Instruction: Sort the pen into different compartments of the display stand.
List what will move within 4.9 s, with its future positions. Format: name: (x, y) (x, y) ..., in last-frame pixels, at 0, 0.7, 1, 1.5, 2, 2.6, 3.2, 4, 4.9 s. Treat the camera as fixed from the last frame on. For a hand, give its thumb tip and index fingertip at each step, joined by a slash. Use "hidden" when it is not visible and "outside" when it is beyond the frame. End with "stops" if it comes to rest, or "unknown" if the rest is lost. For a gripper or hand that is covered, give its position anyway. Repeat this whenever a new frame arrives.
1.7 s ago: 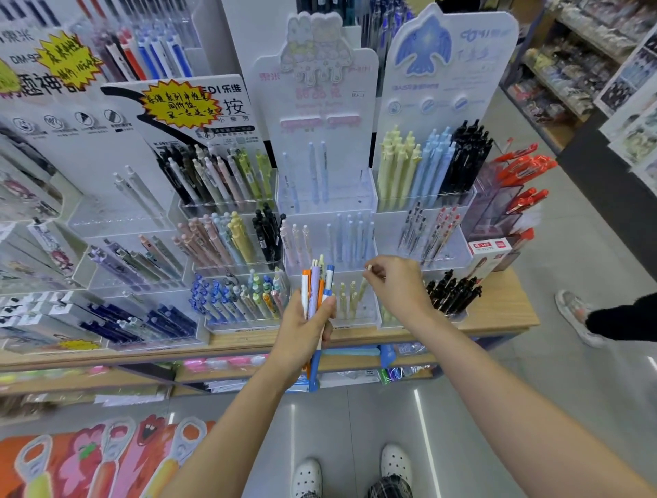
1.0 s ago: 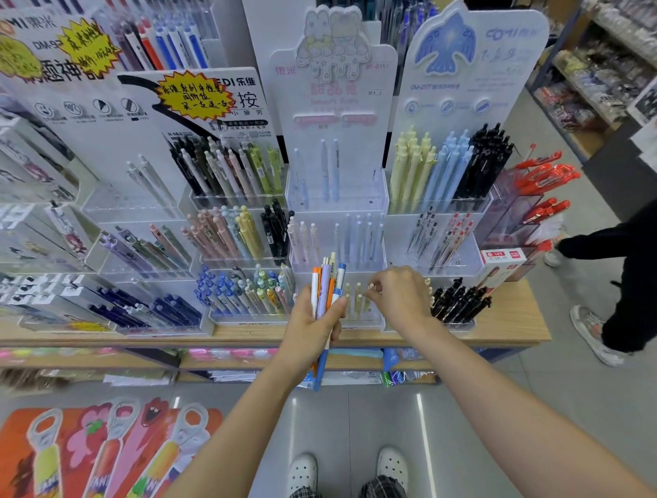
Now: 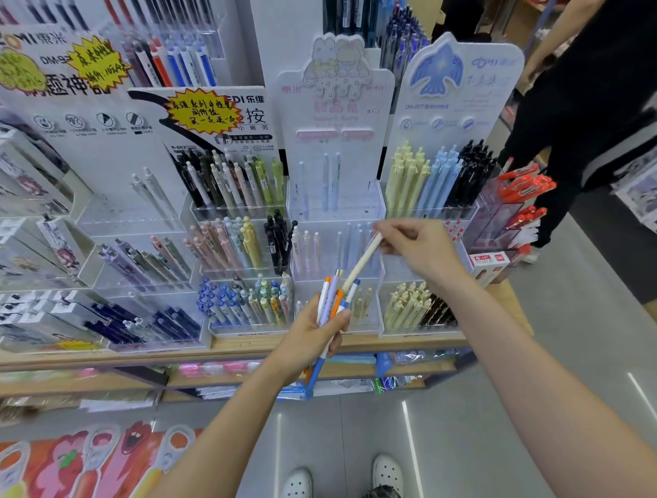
small bunch of mixed pens: (327, 324) (318, 317) (318, 317) (319, 317) (321, 319) (310, 318) (307, 316) (310, 312) (251, 327)
cream pen: (360, 264) (372, 305) (369, 310) (366, 309) hidden hidden hidden hidden hidden
cream pen: hidden hidden hidden hidden (333, 287) (391, 279) (374, 303) (369, 305) hidden
lavender pen: (328, 305) (318, 297) (318, 297) (319, 298) (321, 301) (309, 298) (305, 296) (309, 292) (252, 311)
left hand: (349, 309)/(345, 306) (339, 296)/(333, 299) (337, 298)/(334, 301) (339, 298)/(334, 301) (343, 306)/(343, 300) (327, 294)/(328, 294) (325, 296)/(324, 298) (329, 295)/(328, 297) (274, 314)/(278, 284)
right hand: (379, 228)/(373, 227) (378, 291)/(375, 286) (377, 302)/(373, 298) (378, 300)/(365, 297) (330, 267)/(324, 274) (398, 257)/(403, 260) (375, 281)/(382, 286) (380, 287)/(379, 278) (248, 280)/(261, 284)

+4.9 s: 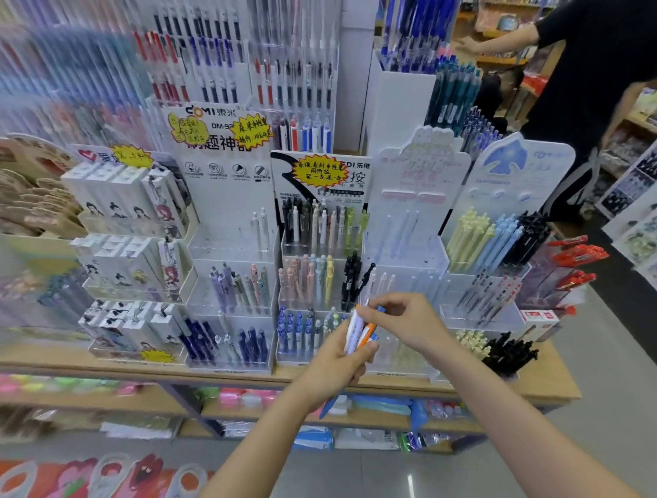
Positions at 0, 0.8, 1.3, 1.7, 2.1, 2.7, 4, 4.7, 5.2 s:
small bunch of mixed pens: (352, 349) (175, 336) (126, 311) (112, 311) (106, 317) outside outside outside outside
lavender pen: (355, 335) (201, 254) (199, 287) (202, 292) (201, 293) hidden hidden hidden hidden
blue and white pen: hidden hidden (140, 290) (128, 287) (120, 289) outside outside outside outside
left hand: (375, 340)/(376, 313) (195, 319)/(202, 315) (144, 292)/(144, 301) (127, 290)/(130, 296) (118, 293)/(131, 296) outside outside outside outside
right hand: (358, 307)/(363, 312) (209, 223)/(215, 221) (199, 270)/(201, 261) (195, 276)/(204, 267) (193, 277)/(204, 271) outside outside outside outside

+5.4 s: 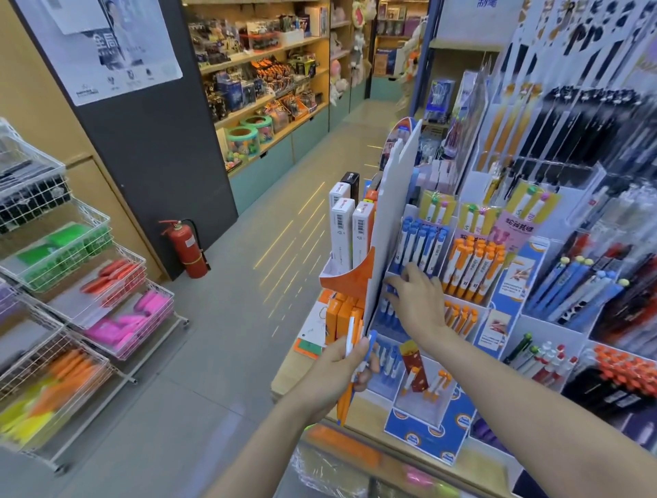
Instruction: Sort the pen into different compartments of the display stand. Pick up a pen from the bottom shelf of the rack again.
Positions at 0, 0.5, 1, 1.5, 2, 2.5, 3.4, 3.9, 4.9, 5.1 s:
small bunch of mixed pens: (351, 359) (368, 358) (351, 363) (334, 365) (349, 357) (429, 351) hidden hidden hidden hidden
blue and white pen: (365, 354) (376, 356) (407, 302) (387, 307) (386, 303) hidden hidden hidden hidden hidden
orange and white pen: hidden hidden hidden hidden (358, 346) (437, 353) (446, 318) (444, 320) (449, 327) hidden
orange and white pen: hidden hidden hidden hidden (349, 344) (428, 343) (433, 305) (429, 318) (434, 322) hidden
left hand: (369, 337)/(374, 356) (387, 337)/(398, 346) (366, 340)/(377, 347) (347, 347)/(357, 346) (364, 337)/(372, 339) (441, 333)/(443, 344) (442, 296)/(438, 292) (430, 317)/(434, 310) (432, 316)/(437, 304) (415, 336)/(417, 329)
right hand: (391, 293)/(394, 285) (385, 328)/(381, 332) (411, 280)/(414, 279) (389, 288)/(395, 285) (386, 294)/(390, 282) (440, 334)/(447, 333) (448, 301)/(453, 294) (444, 305)/(449, 298) (452, 319)/(450, 307) (434, 330)/(428, 324)

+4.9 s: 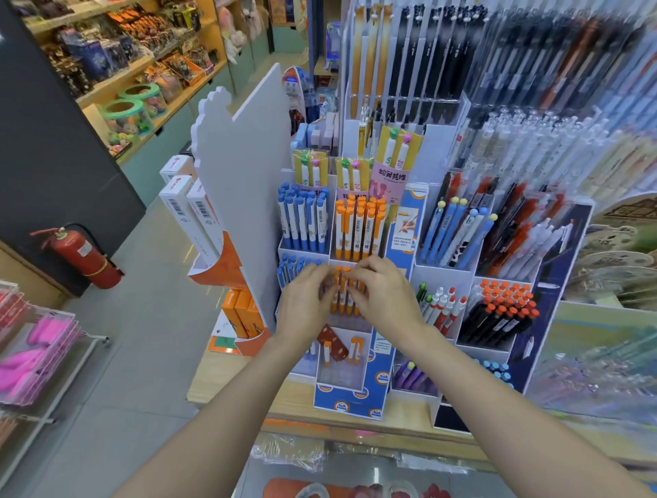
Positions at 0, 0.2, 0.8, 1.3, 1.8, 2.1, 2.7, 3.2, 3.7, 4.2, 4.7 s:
left hand: (332, 287)/(336, 274) (314, 315)/(315, 306) outside outside outside outside outside outside outside outside outside
right hand: (352, 286)/(348, 273) (328, 305)/(323, 300) outside outside outside outside outside outside outside outside outside

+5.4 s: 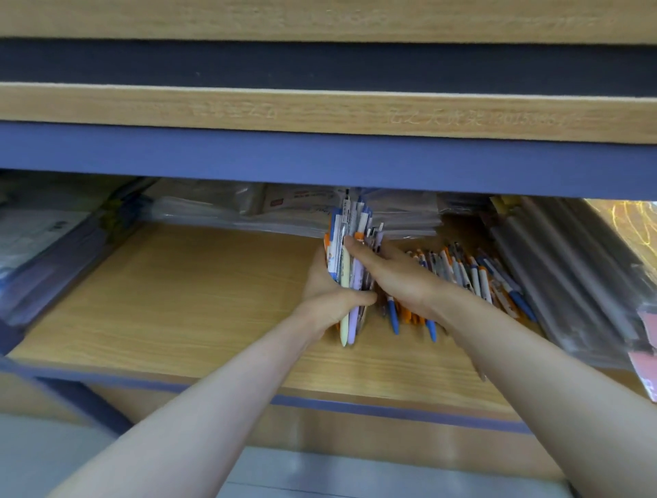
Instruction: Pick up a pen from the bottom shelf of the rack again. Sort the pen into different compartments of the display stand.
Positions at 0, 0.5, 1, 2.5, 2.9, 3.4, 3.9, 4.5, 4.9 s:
large bunch of mixed pens: (351, 267) (308, 278) outside hidden hidden hidden hidden hidden hidden
lavender pen: (355, 293) (311, 296) outside hidden hidden hidden hidden hidden hidden
left hand: (375, 300)/(353, 251) (336, 292)/(325, 265) (12, 398)/(12, 360) unknown
right hand: (346, 239)/(338, 239) (325, 239)/(314, 244) outside unknown

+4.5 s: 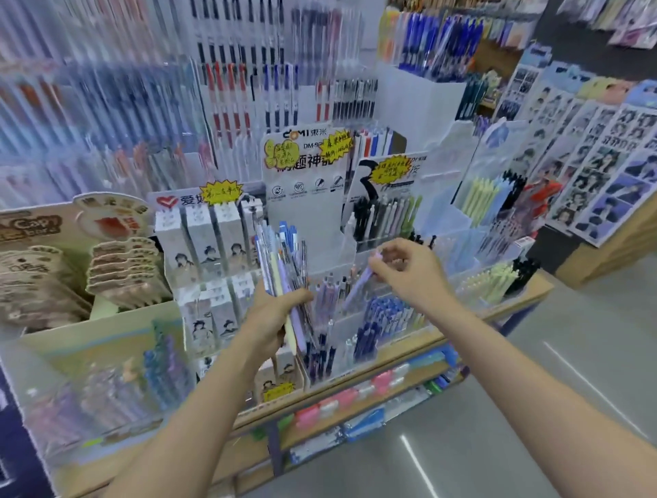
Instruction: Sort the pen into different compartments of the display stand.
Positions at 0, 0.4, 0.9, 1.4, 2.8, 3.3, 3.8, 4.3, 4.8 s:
large bunch of mixed pens: (284, 287) (255, 302) (262, 304) (260, 304) (273, 300) (278, 294) (280, 292) (279, 288) (274, 293)
lavender pen: (360, 281) (314, 279) (318, 290) (315, 297) hidden hidden hidden hidden hidden
lavender pen: (293, 308) (267, 318) (275, 321) (272, 322) (284, 309) (288, 304) (288, 298) (288, 284) (282, 283)
left hand: (315, 296)/(293, 278) (288, 306)/(263, 293) (290, 309)/(266, 295) (288, 308)/(263, 294) (305, 304)/(277, 286) (315, 296)/(282, 280) (313, 301)/(289, 284) (312, 293)/(271, 264) (301, 303)/(277, 275)
right hand: (371, 257)/(373, 259) (313, 270)/(316, 267) (314, 272)/(315, 269) (304, 279)/(314, 284) (268, 272)/(268, 262) (272, 260)/(278, 264) (272, 247)/(280, 256) (270, 255)/(275, 246) (268, 250)/(276, 248)

